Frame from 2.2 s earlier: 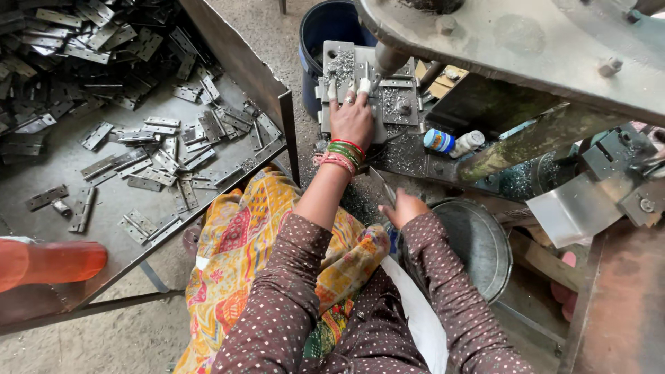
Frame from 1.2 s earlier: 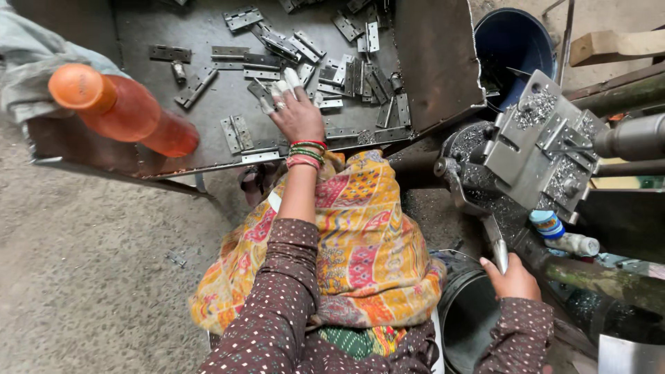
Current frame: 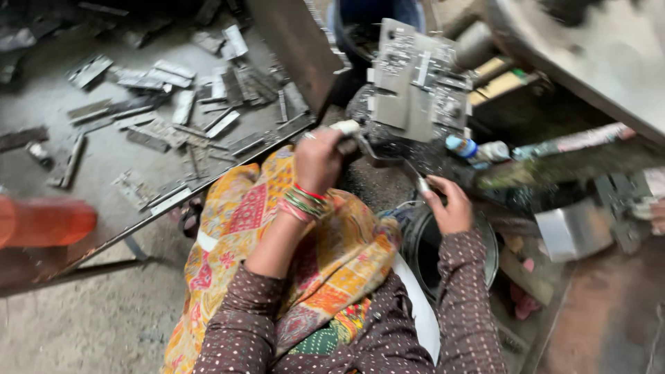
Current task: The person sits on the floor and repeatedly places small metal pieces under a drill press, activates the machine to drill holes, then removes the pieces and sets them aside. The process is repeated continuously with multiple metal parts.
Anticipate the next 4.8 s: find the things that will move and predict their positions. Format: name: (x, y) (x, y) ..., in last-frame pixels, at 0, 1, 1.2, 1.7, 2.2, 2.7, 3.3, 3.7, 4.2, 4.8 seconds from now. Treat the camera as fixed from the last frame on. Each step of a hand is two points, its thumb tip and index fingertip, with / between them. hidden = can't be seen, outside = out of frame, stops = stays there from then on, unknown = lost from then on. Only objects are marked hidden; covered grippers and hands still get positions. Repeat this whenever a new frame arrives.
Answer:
metal drill press lever handle: (421, 184) (455, 228) (455, 228) (455, 228) (445, 204) (414, 203) (418, 198) (419, 199) (424, 190) (422, 190)
steel hinge: (351, 135) (412, 190) (422, 190) (409, 128) (401, 94) (404, 92) (407, 90) (407, 89) (406, 71) (407, 73)
steel hinge: (351, 139) (412, 188) (423, 194) (428, 139) (435, 135) stops
left hand: (336, 145)/(342, 134) (403, 196)/(404, 180) (408, 219)/(416, 191) (410, 146)/(421, 129) (402, 118)/(399, 115) (403, 115)/(400, 109) (403, 123)/(399, 121) (403, 125)/(401, 120) (400, 107)/(396, 110) (399, 109)/(397, 111)
right hand: (427, 190)/(432, 176) (431, 184)/(424, 174) (435, 183)/(433, 171) (436, 180)/(431, 169) (417, 187)/(426, 177) (384, 208)/(401, 204) (387, 207)/(406, 198) (389, 204)/(406, 196) stops

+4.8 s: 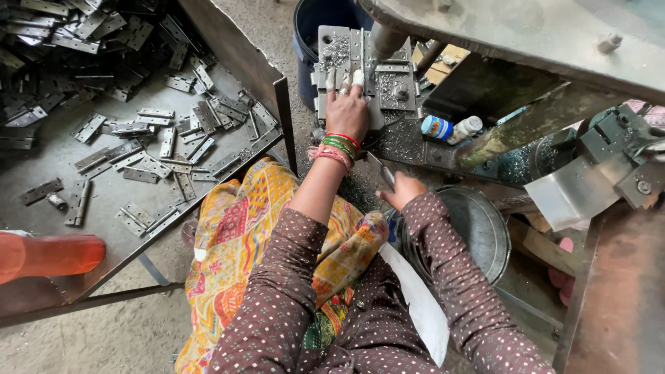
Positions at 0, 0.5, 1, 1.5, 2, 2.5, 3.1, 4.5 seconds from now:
metal drill press lever handle: (387, 175) (384, 188) (380, 192) (391, 173) (395, 175) (393, 171) (384, 188) (384, 187)
steel hinge: (375, 116) (375, 116) (375, 116) (375, 116) (362, 100) (364, 111) (359, 81) (360, 75)
left hand: (358, 104)/(359, 106) (358, 105)/(359, 108) (356, 93)/(358, 96) (360, 146)/(359, 127) (362, 112)/(361, 106) (382, 138)/(362, 126) (363, 110)/(360, 102) (361, 108)/(361, 106)
right hand: (378, 196)/(398, 186) (372, 203)/(389, 185) (374, 204)/(388, 195) (391, 170)/(407, 159) (392, 172)/(404, 163) (393, 174)/(402, 167) (373, 199)/(390, 188) (378, 205)/(396, 185)

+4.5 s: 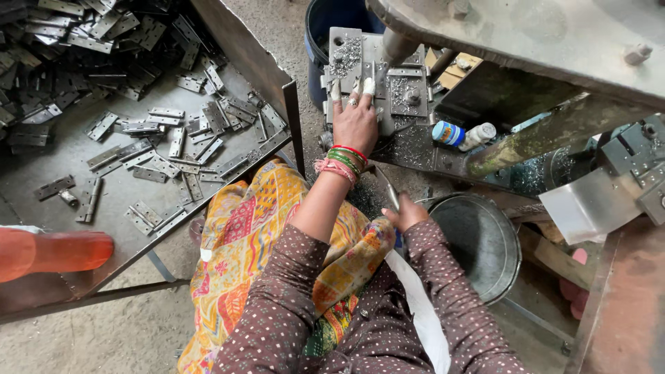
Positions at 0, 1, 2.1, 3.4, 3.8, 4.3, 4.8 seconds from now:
metal drill press lever handle: (392, 194) (390, 198) (426, 183) (397, 184) (398, 184) (391, 199) (397, 184)
steel hinge: (370, 79) (373, 63) (372, 64) (372, 64) (372, 64) (370, 56) (370, 47)
steel hinge: hidden hidden (144, 128) (371, 101) (372, 92) (371, 87) (371, 77)
steel hinge: hidden hidden (150, 128) (384, 107) (386, 122) stops
left hand: (371, 112)/(370, 110) (371, 100)/(370, 102) (163, 130)/(167, 127) (377, 132)/(374, 122) (378, 119)/(374, 116) (377, 112)/(373, 106) (375, 99)/(371, 89)
right hand: (385, 211)/(405, 190) (384, 208)/(397, 202) (417, 194)/(430, 182) (389, 195)/(405, 181) (390, 197)/(407, 181) (386, 209)/(401, 201) (390, 201)/(409, 197)

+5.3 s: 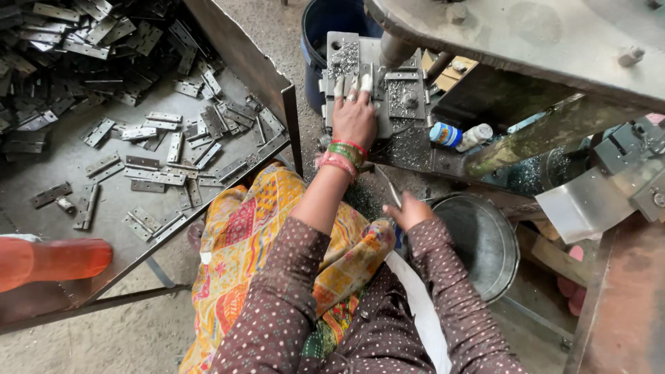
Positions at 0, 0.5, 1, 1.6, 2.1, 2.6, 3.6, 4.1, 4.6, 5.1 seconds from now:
steel hinge: (383, 125) (383, 125) (384, 140) (361, 108) (366, 93) (367, 92) (367, 92) (366, 84) (366, 79) (368, 68)
left hand: (371, 112)/(368, 111) (366, 98)/(366, 100) (371, 149)/(375, 135) (354, 125)/(348, 112) (370, 121)/(367, 113) (370, 124)/(368, 121) (368, 127)/(367, 122) (366, 120)/(365, 118) (367, 116)/(366, 116) (366, 107)/(365, 107)

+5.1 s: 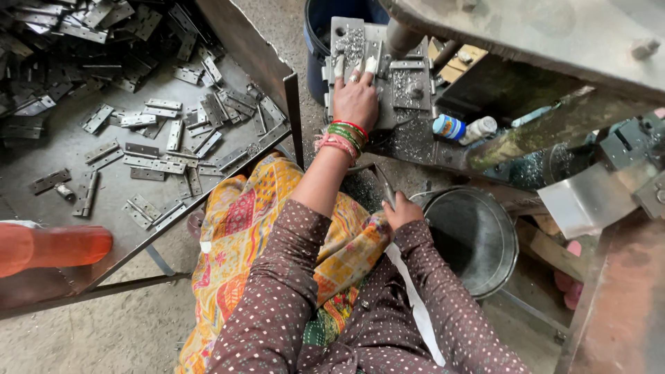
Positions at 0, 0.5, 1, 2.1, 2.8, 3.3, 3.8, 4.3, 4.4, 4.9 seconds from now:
metal drill press lever handle: (389, 191) (413, 169) (422, 173) (402, 179) (390, 179) (393, 176) (396, 178) (391, 187) (386, 192) (394, 183)
steel hinge: (373, 56) (373, 59) (373, 59) (373, 59) (373, 59) (373, 59) (372, 54) (372, 50) (373, 45) (372, 38)
steel hinge: hidden (139, 149) (142, 154) (296, 106) (358, 101) (374, 103) (372, 84) (372, 81) (373, 77) (372, 68)
steel hinge: (148, 173) (148, 173) (155, 171) (299, 111) (360, 112) (386, 116) stops
left hand: (370, 97)/(369, 97) (275, 140)/(262, 128) (181, 171)/(179, 157) (279, 126)/(286, 112) (348, 124)/(340, 91) (378, 137)/(372, 121) (374, 110)/(373, 103) (376, 106)/(373, 101) (377, 108)/(374, 102) (373, 92)/(372, 84)
right hand: (382, 200)/(395, 198) (405, 184)/(422, 183) (412, 190)/(425, 189) (393, 192)/(413, 188) (382, 194)/(403, 188) (385, 193)/(406, 183) (387, 192)/(408, 184) (384, 198)/(401, 192) (382, 201)/(396, 194) (385, 196)/(402, 192)

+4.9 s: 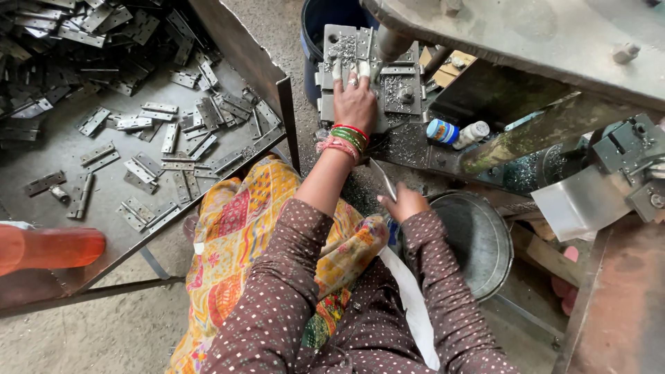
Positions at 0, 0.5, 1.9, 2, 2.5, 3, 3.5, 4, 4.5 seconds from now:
steel hinge: (379, 119) (379, 119) (364, 106) (353, 100) (366, 100) (364, 76) (365, 78) (366, 68) (365, 73)
left hand: (367, 96)/(366, 88) (362, 104)/(362, 104) (368, 107)/(366, 99) (364, 114)/(360, 101) (368, 131)/(366, 118) (366, 106)/(364, 99) (367, 110)/(364, 101) (370, 100)/(366, 96) (366, 109)/(364, 107)

